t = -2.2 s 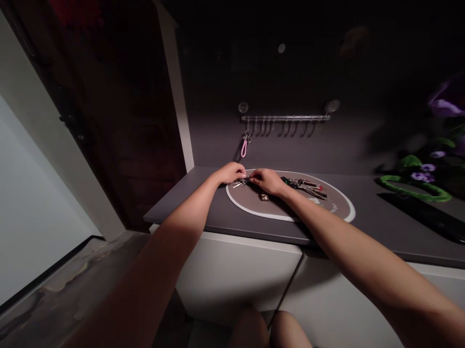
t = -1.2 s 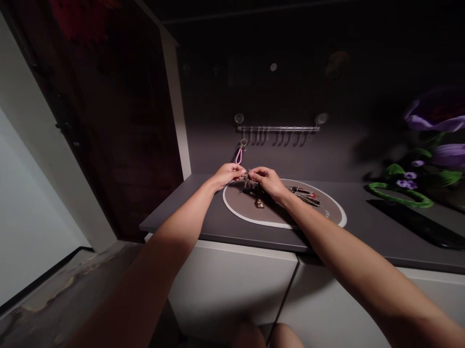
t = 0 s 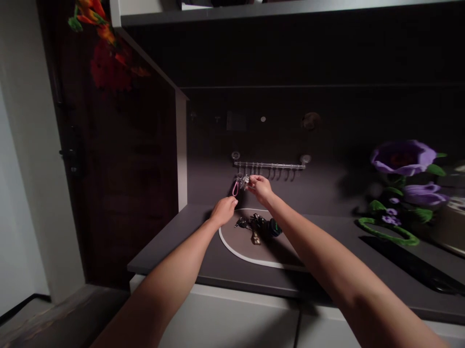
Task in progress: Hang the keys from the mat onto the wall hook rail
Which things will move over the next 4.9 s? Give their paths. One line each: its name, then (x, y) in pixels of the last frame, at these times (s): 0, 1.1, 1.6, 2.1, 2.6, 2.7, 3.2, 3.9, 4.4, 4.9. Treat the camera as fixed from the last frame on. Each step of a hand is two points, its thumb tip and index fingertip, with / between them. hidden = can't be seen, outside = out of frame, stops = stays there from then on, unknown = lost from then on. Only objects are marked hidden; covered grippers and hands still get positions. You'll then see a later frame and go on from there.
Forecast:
small dark-headed keys on a ring: (244, 222) (244, 222) (244, 222) (244, 222) (244, 222) (244, 222) (246, 224) (244, 217) (246, 215) (250, 211)
left hand: (236, 201)/(237, 205) (236, 202)/(237, 207) (238, 204)/(238, 208) (242, 214)/(243, 215) (244, 222)/(242, 224) (243, 222)/(242, 224) (244, 218)/(246, 220) (247, 209)/(245, 208) stops
right hand: (248, 177)/(251, 178) (246, 178)/(247, 176) (249, 181)/(250, 179) (252, 188)/(252, 186) (251, 220)/(248, 220) (250, 222)/(247, 221) (249, 222)/(247, 220) (248, 216)/(249, 213) (250, 211)/(249, 211) (251, 208)/(252, 210)

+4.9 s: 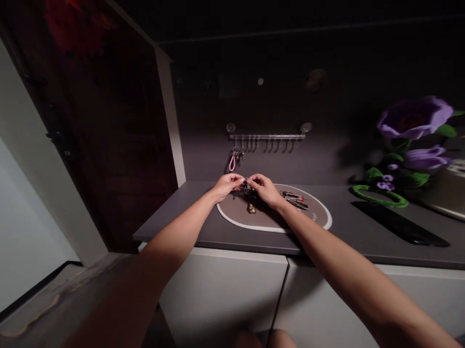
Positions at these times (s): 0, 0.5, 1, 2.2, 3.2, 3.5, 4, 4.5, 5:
small dark-headed keys on a ring: (246, 184) (250, 171) (250, 154) stops
left hand: (246, 180)/(244, 180) (243, 176)/(243, 178) (241, 183)/(242, 186) (238, 183)/(240, 185) (237, 191)/(239, 191) (237, 192)/(238, 193) (240, 188)/(239, 188) (241, 181)/(239, 181) (243, 180)/(241, 180)
right hand: (247, 181)/(248, 182) (252, 166)/(254, 169) (252, 147)/(254, 148) (251, 154)/(251, 153) (245, 189)/(244, 190) (245, 193)/(243, 192) (243, 194)/(242, 193) (243, 187)/(244, 186) (244, 183)/(245, 183)

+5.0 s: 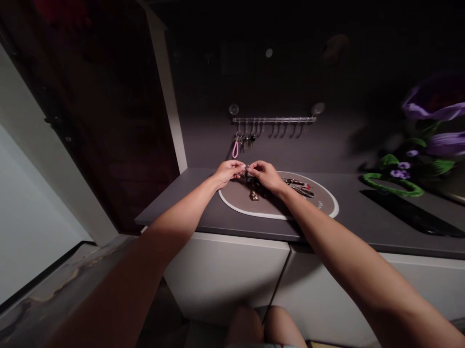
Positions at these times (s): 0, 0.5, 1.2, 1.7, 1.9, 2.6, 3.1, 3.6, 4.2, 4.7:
small metal keys on a ring: (246, 174) (249, 169) (260, 139) stops
left hand: (247, 166)/(245, 166) (246, 164)/(246, 166) (247, 172)/(248, 176) (246, 172)/(248, 175) (246, 172)/(248, 175) (244, 171)/(246, 174) (251, 167)/(254, 168) (253, 169)/(256, 170) (255, 174)/(259, 173) (251, 177)/(256, 172)
right hand: (248, 169)/(249, 170) (252, 162)/(255, 164) (264, 135)/(265, 132) (262, 131)/(263, 129) (260, 132)/(262, 133) (260, 142)/(260, 139) (267, 144)/(268, 141) (273, 158)/(273, 157) (270, 168)/(266, 171) (268, 170)/(265, 172)

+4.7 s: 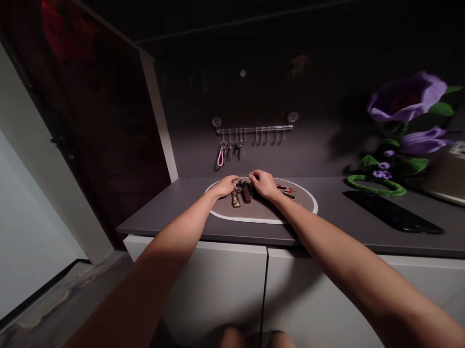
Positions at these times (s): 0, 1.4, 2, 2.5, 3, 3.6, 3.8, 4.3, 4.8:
black-headed key on a ring: (242, 185) (239, 183) (240, 180) (242, 176) (243, 176) (250, 173) (251, 172) (253, 163) (249, 147)
left hand: (236, 183)/(242, 178) (236, 188)/(240, 189) (235, 180)/(238, 178) (239, 174)/(239, 169) (239, 173)/(238, 168) (244, 180)/(244, 175) (243, 177)/(245, 174) (240, 174)/(242, 177) (239, 175)/(241, 178)
right hand: (250, 175)/(248, 178) (250, 176)/(248, 178) (250, 176)/(247, 179) (246, 175)/(244, 174) (246, 173)/(245, 174) (251, 166)/(251, 168) (252, 166)/(252, 168) (253, 156)/(254, 160) (251, 139)/(251, 140)

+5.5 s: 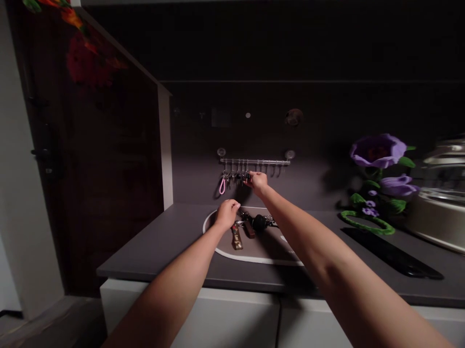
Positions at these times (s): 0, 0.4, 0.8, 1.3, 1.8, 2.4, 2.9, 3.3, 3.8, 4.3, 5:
keys with gold charm: (236, 238) (236, 238) (236, 238) (233, 236) (230, 232) (227, 227) (231, 227) (234, 228) (244, 215) (259, 186) (253, 184)
left hand: (238, 205)/(240, 208) (239, 209)/(240, 210) (240, 218)/(236, 219) (236, 224)/(233, 226) (233, 216)/(233, 218) (235, 206)/(236, 204) (240, 205)/(241, 203) (246, 207)/(244, 205) (247, 195)/(247, 195) (246, 191)/(247, 197) (246, 202)/(246, 206)
right hand: (249, 171)/(250, 173) (248, 176)/(249, 177) (248, 189)/(249, 188) (253, 211)/(250, 212) (252, 214)/(248, 214) (251, 214)/(248, 214) (248, 210)/(246, 208) (249, 209)/(248, 209) (254, 196)/(252, 197) (262, 173)/(264, 175) (259, 171)/(260, 171)

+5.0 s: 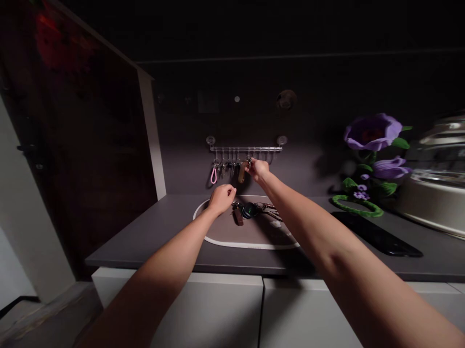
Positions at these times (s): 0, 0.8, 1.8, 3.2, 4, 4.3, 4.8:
keys with brown leather fob: (238, 216) (238, 216) (238, 216) (233, 208) (238, 208) (240, 209) (254, 192)
left hand: (236, 190)/(237, 194) (232, 188)/(233, 193) (230, 202)/(235, 198) (227, 186)/(234, 186) (237, 184)/(238, 183) (232, 183)/(235, 185) (240, 191)/(240, 196)
right hand: (251, 158)/(251, 158) (251, 165)/(251, 164) (246, 194)/(244, 190) (240, 199)/(236, 193) (240, 190)/(241, 191) (242, 189)/(243, 190) (257, 172)/(258, 176)

